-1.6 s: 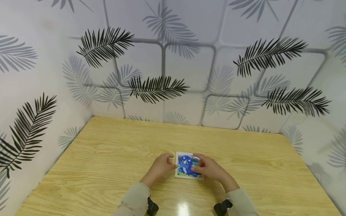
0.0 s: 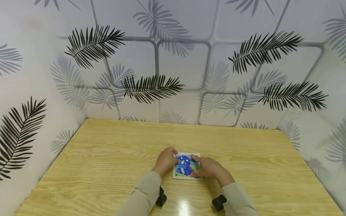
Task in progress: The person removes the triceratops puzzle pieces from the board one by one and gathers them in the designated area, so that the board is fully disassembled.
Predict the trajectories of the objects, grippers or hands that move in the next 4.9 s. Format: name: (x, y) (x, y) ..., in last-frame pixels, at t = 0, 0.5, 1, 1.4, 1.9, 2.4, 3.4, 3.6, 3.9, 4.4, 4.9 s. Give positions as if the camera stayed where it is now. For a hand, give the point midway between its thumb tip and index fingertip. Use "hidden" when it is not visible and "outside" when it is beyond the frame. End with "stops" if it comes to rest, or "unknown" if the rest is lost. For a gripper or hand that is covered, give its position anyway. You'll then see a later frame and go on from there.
blue and lilac corner puzzle piece: (180, 158) (180, 158) (179, 157) (175, 156) (156, 155) (144, 155) stops
left hand: (179, 154) (179, 154) (177, 151) (172, 150) (156, 149) (144, 150) (147, 148) (151, 148) (161, 149) (178, 152) (183, 155)

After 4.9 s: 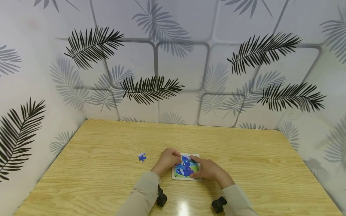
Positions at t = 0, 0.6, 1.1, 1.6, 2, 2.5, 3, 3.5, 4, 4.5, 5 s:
dark blue edge puzzle piece: (185, 160) (185, 160) (185, 159) (186, 159) (186, 160) (186, 159) (186, 159) (185, 157) (175, 153) (162, 150) (154, 152)
left hand: (182, 155) (182, 157) (182, 158) (183, 158) (183, 157) (183, 157) (182, 154) (181, 153) (172, 149) (161, 146) (153, 148)

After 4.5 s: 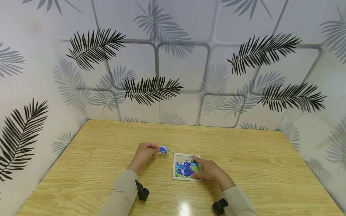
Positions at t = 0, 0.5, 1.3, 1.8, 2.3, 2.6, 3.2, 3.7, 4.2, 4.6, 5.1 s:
dark blue edge puzzle piece: (163, 150) (155, 152) (154, 155) stops
left hand: (161, 146) (154, 148) (151, 149) (154, 148) (168, 147) (177, 149) (190, 155) stops

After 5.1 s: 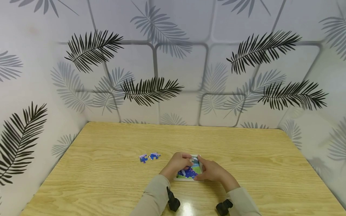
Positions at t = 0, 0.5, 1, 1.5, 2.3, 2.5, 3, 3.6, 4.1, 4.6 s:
pale blue and green corner puzzle piece: (195, 160) (195, 160) (196, 159) (194, 158) (179, 154) (170, 152) (166, 154) stops
left hand: (192, 156) (193, 155) (193, 154) (191, 153) (175, 148) (168, 147) (164, 149) (165, 149) (171, 151) (177, 155)

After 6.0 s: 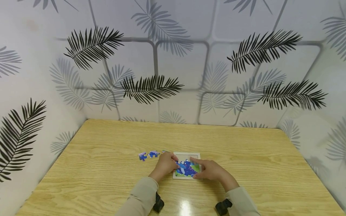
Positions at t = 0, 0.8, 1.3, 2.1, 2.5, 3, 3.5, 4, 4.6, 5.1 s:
light blue edge puzzle piece: (181, 166) (181, 166) (180, 165) (171, 162) (158, 163) (145, 165) (142, 165) stops
left hand: (179, 160) (179, 160) (178, 157) (169, 154) (158, 155) (146, 157) (143, 158) (143, 157) (157, 152) (177, 154)

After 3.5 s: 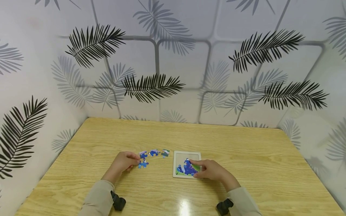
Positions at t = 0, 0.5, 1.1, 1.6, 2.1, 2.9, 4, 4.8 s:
left hand: (144, 156) (143, 156) (158, 151) (178, 153) (185, 157) (185, 160) (185, 158) (184, 156)

